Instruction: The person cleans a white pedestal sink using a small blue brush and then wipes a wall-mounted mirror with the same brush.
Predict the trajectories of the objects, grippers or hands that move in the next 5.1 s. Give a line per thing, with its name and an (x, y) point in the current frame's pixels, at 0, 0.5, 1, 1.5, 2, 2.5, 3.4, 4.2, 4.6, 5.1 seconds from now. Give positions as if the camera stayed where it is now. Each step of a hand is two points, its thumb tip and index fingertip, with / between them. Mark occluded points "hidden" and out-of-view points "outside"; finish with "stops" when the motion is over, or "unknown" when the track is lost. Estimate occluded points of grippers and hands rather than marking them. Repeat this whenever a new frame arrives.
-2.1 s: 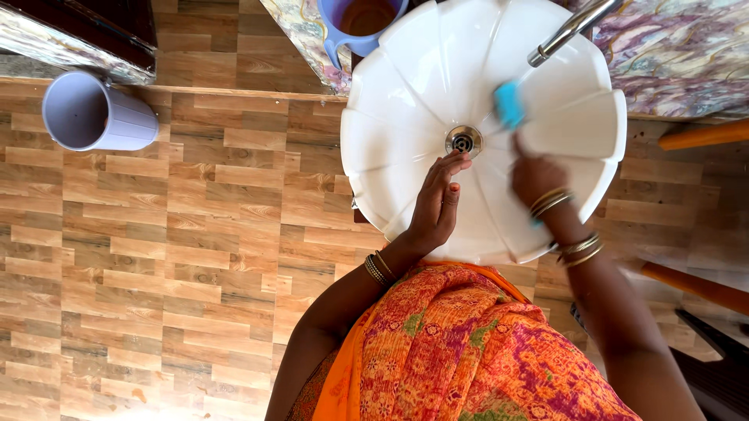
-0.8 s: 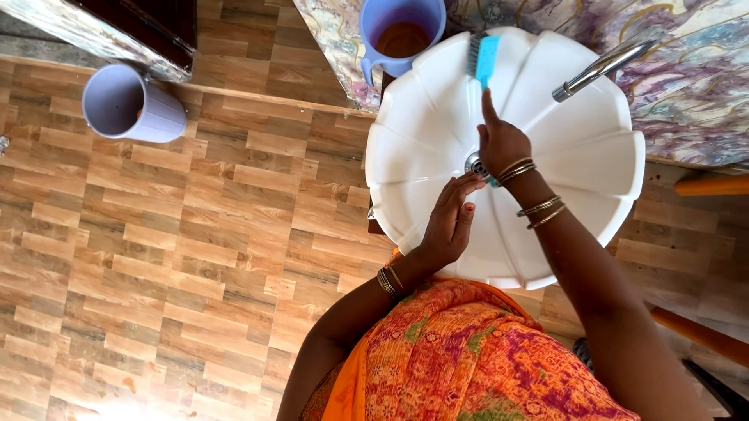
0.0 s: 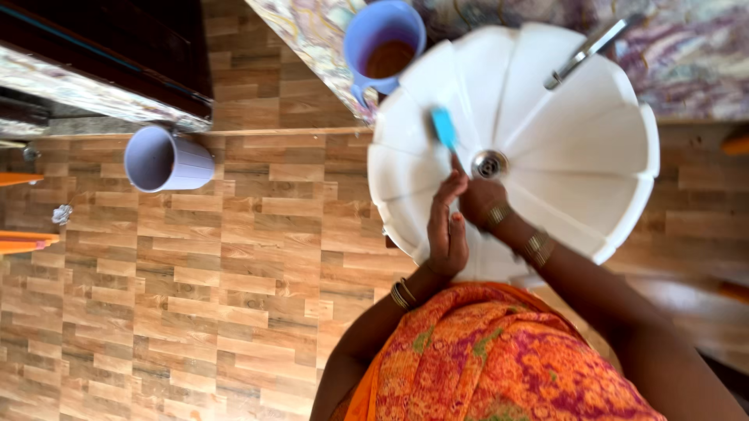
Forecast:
small blue scrub brush: (456, 161) (449, 155) (447, 147) (506, 151) (520, 167) (553, 147) (556, 200) (532, 204) (529, 216) (516, 205)
left hand: (457, 215)/(465, 184) (454, 220)/(467, 189) (456, 222)/(473, 193) (466, 222)/(489, 201) (473, 209)/(489, 193) (465, 194)/(479, 191) (437, 183)/(448, 178) (441, 192)/(448, 178) (414, 197)/(402, 166) (415, 200)/(407, 164)
right hand: (459, 193)/(457, 149) (457, 187)/(450, 142) (450, 183)/(448, 140) (494, 188)/(506, 144) (524, 189)/(522, 154) (556, 160)/(557, 123) (558, 206)/(547, 187) (534, 220)/(524, 196) (529, 228)/(521, 202) (516, 223)/(502, 193)

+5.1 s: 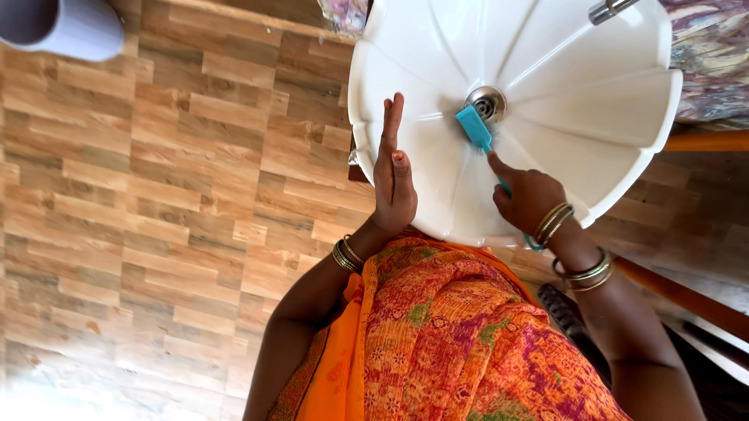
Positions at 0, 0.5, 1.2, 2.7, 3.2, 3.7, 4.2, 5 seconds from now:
small blue scrub brush: (500, 173) (464, 166) (447, 146) (460, 142) (476, 141) (490, 131) (498, 130) (519, 151)
left hand: (402, 156)/(396, 103) (403, 171)/(408, 120) (407, 178)/(405, 122) (423, 185)/(437, 148) (425, 185)/(423, 136) (423, 182)/(436, 145) (419, 179)/(435, 148) (468, 187)/(466, 159)
right hand: (495, 194)/(487, 156) (458, 194)/(455, 154) (443, 178)/(454, 126) (449, 165)/(470, 121) (467, 163)/(484, 118) (482, 155)/(495, 113) (500, 154)/(500, 110) (521, 172)/(522, 131)

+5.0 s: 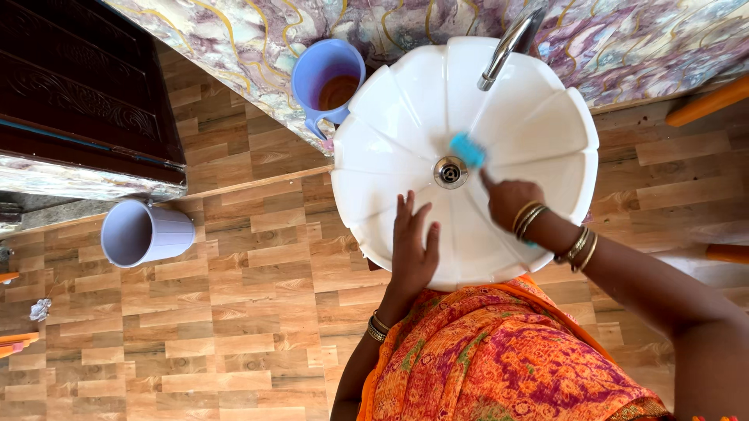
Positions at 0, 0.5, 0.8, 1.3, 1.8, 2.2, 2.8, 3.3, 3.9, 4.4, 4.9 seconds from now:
small blue scrub brush: (489, 184) (483, 183) (558, 154) (584, 196) (588, 209) (539, 211) (537, 240) (523, 240) (527, 240) (496, 240) (467, 229)
left hand: (435, 225)/(429, 205) (468, 218)/(444, 185) (471, 216)/(445, 185) (456, 204)/(433, 182) (454, 198)/(433, 180) (448, 195)/(431, 177) (436, 189)/(431, 170) (432, 188)/(431, 168) (425, 190)/(428, 170) (408, 198)/(411, 183) (396, 203)/(406, 184)
right hand: (499, 199)/(484, 168) (494, 204)/(484, 172) (559, 187)/(562, 145) (583, 213)/(570, 181) (587, 223)/(563, 199) (528, 216)/(511, 200) (541, 253)/(524, 232) (530, 252)/(519, 233) (533, 254)/(524, 230) (501, 253)/(490, 234) (482, 241)/(459, 217)

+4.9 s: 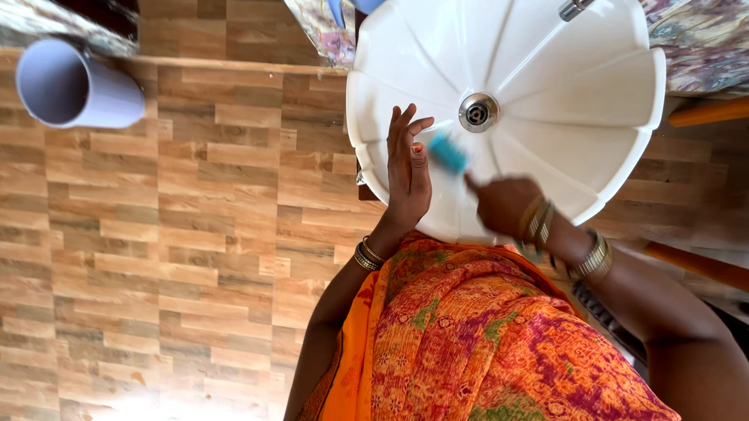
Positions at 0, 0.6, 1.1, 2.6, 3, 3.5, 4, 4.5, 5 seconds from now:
small blue scrub brush: (475, 189) (479, 164) (444, 173) (583, 78) (666, 16) (648, 20) (664, 19) (627, 57) (574, 40)
left hand: (418, 146)/(430, 124) (414, 152)/(425, 123) (409, 153)/(424, 129) (493, 179)/(493, 167) (484, 179)/(485, 169) (484, 182)/(483, 172) (570, 192)/(570, 185) (566, 191)/(556, 189) (554, 196)/(547, 195)
right hand: (489, 207)/(469, 175) (477, 191)/(471, 148) (453, 195)/(437, 156) (577, 109)/(580, 65) (665, 32)/outside (645, 38)/(640, 4) (662, 42)/(659, 3) (624, 68)/(624, 38) (574, 37)/(579, 12)

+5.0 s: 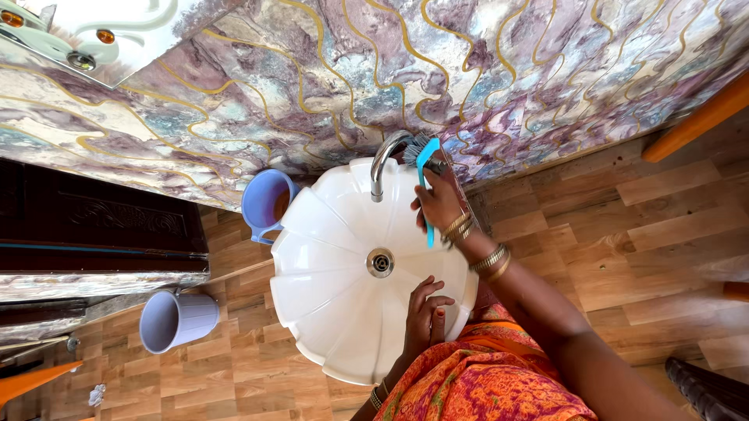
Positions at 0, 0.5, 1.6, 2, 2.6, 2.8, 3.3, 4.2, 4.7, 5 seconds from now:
small blue scrub brush: (423, 186) (420, 187) (403, 212) (403, 213) (411, 197) (403, 209) (402, 203) (399, 207) (442, 183) (426, 181)
right hand: (416, 188)/(421, 167) (413, 194)/(422, 164) (394, 225)/(407, 187) (394, 224)/(407, 191) (402, 201)/(420, 172) (394, 219)/(407, 185) (392, 208)/(408, 178) (391, 209)/(407, 179) (433, 191)/(446, 160) (419, 195)/(428, 165)

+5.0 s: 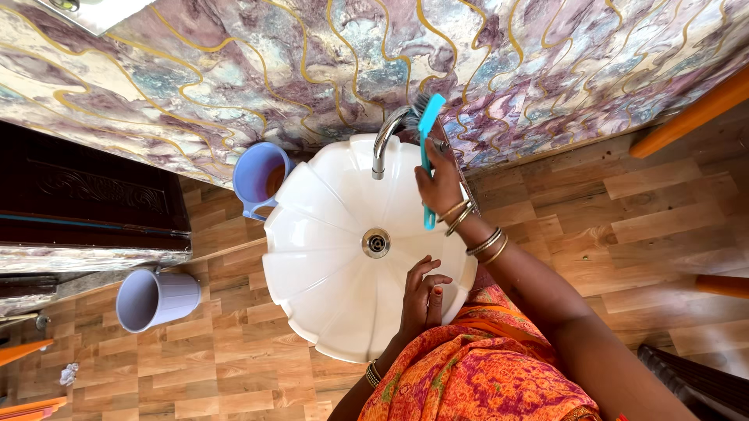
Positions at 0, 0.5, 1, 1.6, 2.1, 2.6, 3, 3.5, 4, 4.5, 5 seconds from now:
small blue scrub brush: (425, 158) (420, 158) (407, 188) (407, 193) (410, 182) (443, 151) (439, 145) (427, 143) (423, 155) (413, 159) (404, 181)
left hand: (439, 286)/(447, 283) (438, 286)/(447, 282) (441, 285)/(449, 281) (389, 297)/(396, 288) (366, 295)/(375, 289) (373, 296)/(387, 293) (377, 296)/(393, 295) (380, 296)/(399, 298) (381, 304)/(399, 308) (382, 293)/(392, 288) (367, 174)/(364, 164)
right hand: (417, 172)/(426, 142) (418, 173)/(424, 136) (420, 225)/(406, 181) (421, 221)/(403, 183) (419, 214)/(409, 176) (436, 161)/(442, 130) (430, 155)/(441, 127) (419, 146)/(435, 120) (414, 159)/(428, 138) (403, 165)/(422, 138) (393, 186)/(412, 159)

